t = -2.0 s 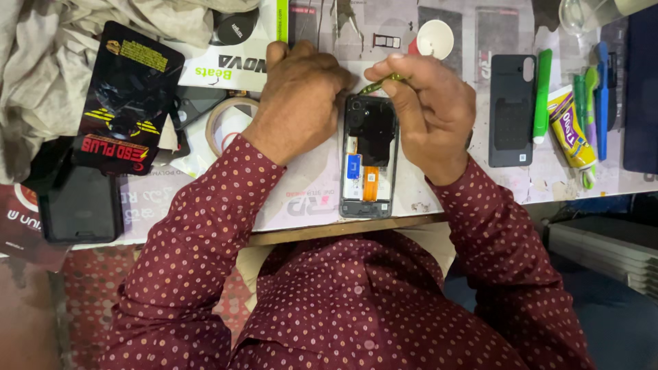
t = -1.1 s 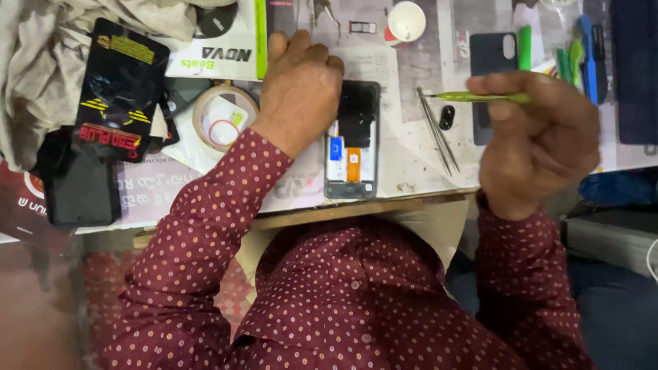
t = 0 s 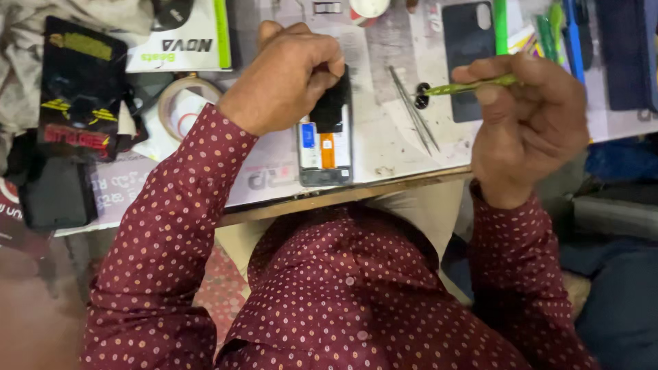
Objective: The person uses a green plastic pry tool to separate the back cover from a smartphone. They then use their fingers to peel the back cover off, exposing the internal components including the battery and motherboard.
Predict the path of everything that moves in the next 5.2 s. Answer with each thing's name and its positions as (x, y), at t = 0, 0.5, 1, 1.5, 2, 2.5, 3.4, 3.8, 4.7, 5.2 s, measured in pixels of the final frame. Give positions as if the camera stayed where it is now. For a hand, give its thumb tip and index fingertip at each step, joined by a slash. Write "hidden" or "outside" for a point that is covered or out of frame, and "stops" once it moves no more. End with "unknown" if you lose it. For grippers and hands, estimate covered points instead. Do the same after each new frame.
green precision screwdriver: (468, 86) (333, 42) (330, 33) (295, 39) (322, 32) (302, 37) (297, 30) (302, 40) (305, 48) (294, 35)
left hand: (328, 81)/(331, 83) (289, 81)/(292, 61) (299, 89)/(287, 65) (302, 87)/(292, 53) (306, 89)/(296, 56) (307, 91)/(302, 51) (299, 85)/(302, 50) (300, 89)/(299, 58) (303, 92)/(300, 64) (296, 87)/(297, 56)
right hand: (485, 83)/(520, 51) (339, 36)/(353, 6) (337, 32)/outside (300, 57)/(300, 18) (327, 21)/(348, 5) (305, 55)/(311, 22) (304, 35)/(296, 6) (301, 49)/(295, 13) (304, 48)/(303, 28) (299, 38)/(286, 6)

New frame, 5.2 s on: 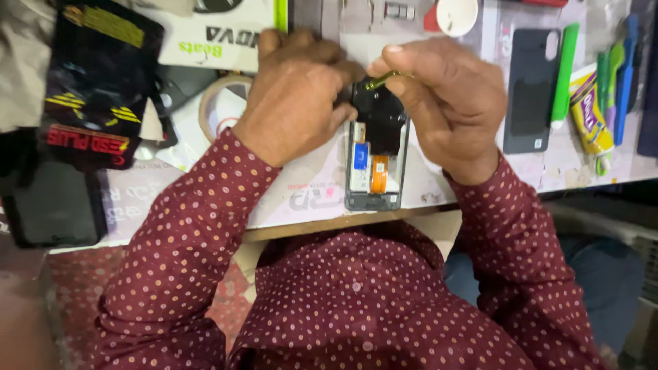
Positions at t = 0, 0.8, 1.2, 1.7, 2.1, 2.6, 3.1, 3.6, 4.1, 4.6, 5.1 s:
green precision screwdriver: (382, 80) (373, 83) (378, 81) (379, 87) (382, 84) (406, 79) (656, 143) (468, 135) (425, 97) (431, 107) (431, 107)
left hand: (349, 112)/(356, 81) (349, 113)/(357, 77) (353, 113)/(359, 80) (345, 91)/(353, 82) (342, 92)/(352, 85) (350, 101)/(356, 86) (426, 134)/(433, 142) (353, 114)/(366, 78) (346, 117)/(356, 78) stops
right hand: (383, 80)/(386, 53) (386, 78)/(385, 54) (387, 85)/(390, 59) (380, 89)/(388, 66) (384, 90)/(392, 58) (419, 81)/(432, 49) outside (476, 132)/(523, 116) (431, 94)/(470, 78) (441, 107)/(480, 90) (440, 104)/(477, 83)

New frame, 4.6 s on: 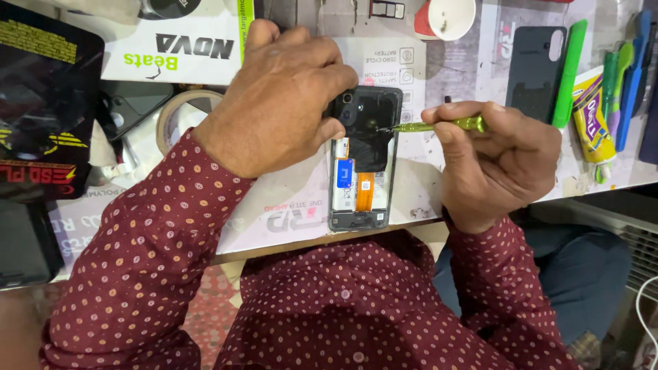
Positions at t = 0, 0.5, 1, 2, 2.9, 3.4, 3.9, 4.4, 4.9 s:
green precision screwdriver: (437, 126) (437, 129) (408, 141) (425, 143) (410, 141) (410, 146) (413, 149) stops
right hand: (448, 126)/(495, 113) (447, 124)/(493, 108) (425, 139)/(428, 137) (413, 143)/(437, 120) (415, 136)/(431, 124) (414, 144)/(423, 130) (420, 152)/(431, 143) (422, 150)/(432, 139) (410, 153)/(436, 139)

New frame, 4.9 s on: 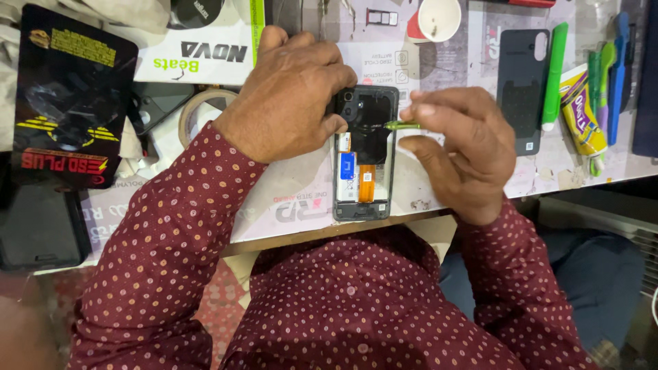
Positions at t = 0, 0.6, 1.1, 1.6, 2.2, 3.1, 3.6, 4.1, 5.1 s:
green precision screwdriver: (406, 125) (445, 123) (511, 154) (569, 171) (556, 175) (453, 131) (460, 112) (500, 135) (590, 204)
left hand: (343, 126)/(347, 89) (363, 118)/(378, 112) (389, 117)/(393, 110) (384, 112)/(388, 104) (376, 96)/(390, 59) (360, 83)/(363, 50) (368, 81)/(366, 39) (359, 85)/(359, 96) (359, 80)/(356, 85)
right hand: (404, 131)/(423, 110) (453, 122)/(479, 94) (523, 149)/(576, 132) (582, 166)/(647, 162) (566, 172)/(623, 160) (465, 125)/(511, 111) (476, 102)/(518, 94) (524, 136)/(579, 128) (627, 209)/outside

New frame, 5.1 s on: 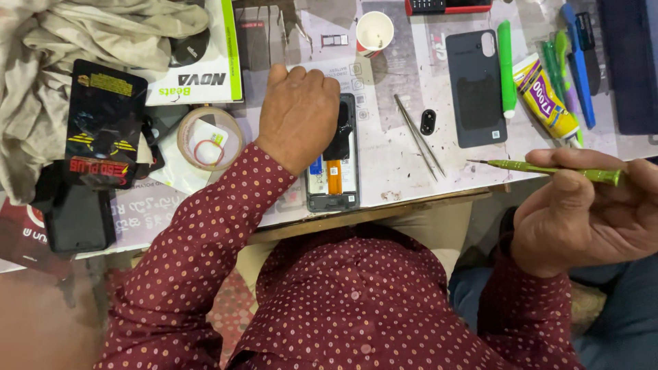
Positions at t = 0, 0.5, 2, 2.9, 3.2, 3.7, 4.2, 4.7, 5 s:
green precision screwdriver: (545, 170) (550, 176) (503, 162) (410, 116) (399, 108) (433, 114) (497, 157) (467, 157) (426, 131)
left hand: (326, 98)/(325, 103) (337, 118)/(335, 118) (404, 127)/(411, 138) (322, 103)/(319, 101) (300, 89)/(311, 97) (316, 102)/(314, 110) (324, 103)/(315, 110) (318, 101)/(312, 101) (326, 104)/(327, 112)
right hand: (577, 168)/(631, 163) (575, 175)/(630, 155) (528, 157)/(588, 149) (424, 105)/(454, 93) (416, 98)/(446, 78) (454, 107)/(496, 91) (522, 153)/(577, 143) (486, 143)/(528, 139) (441, 123)/(479, 106)

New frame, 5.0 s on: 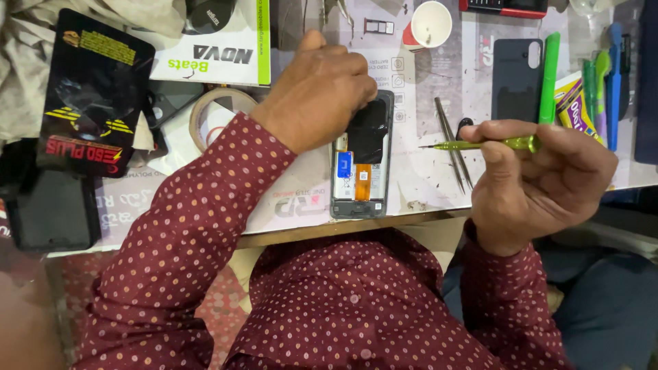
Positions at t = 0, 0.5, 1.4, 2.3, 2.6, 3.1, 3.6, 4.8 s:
green precision screwdriver: (480, 145) (524, 176) (515, 177) (566, 194) (471, 160) (431, 124) (428, 120) (402, 125)
left hand: (362, 94)/(361, 102) (360, 91)/(354, 97) (362, 87)/(355, 95) (433, 134)/(425, 136) (366, 119)/(374, 101) (339, 124)/(356, 99) (335, 124)/(356, 96) (341, 122)/(358, 106)
right hand: (496, 139)/(549, 129) (546, 169)/(598, 175) (541, 169)/(592, 173) (590, 194)/outside (491, 152)/(535, 146) (447, 120)/(486, 114) (447, 114)/(481, 105) (403, 125)/(422, 106)

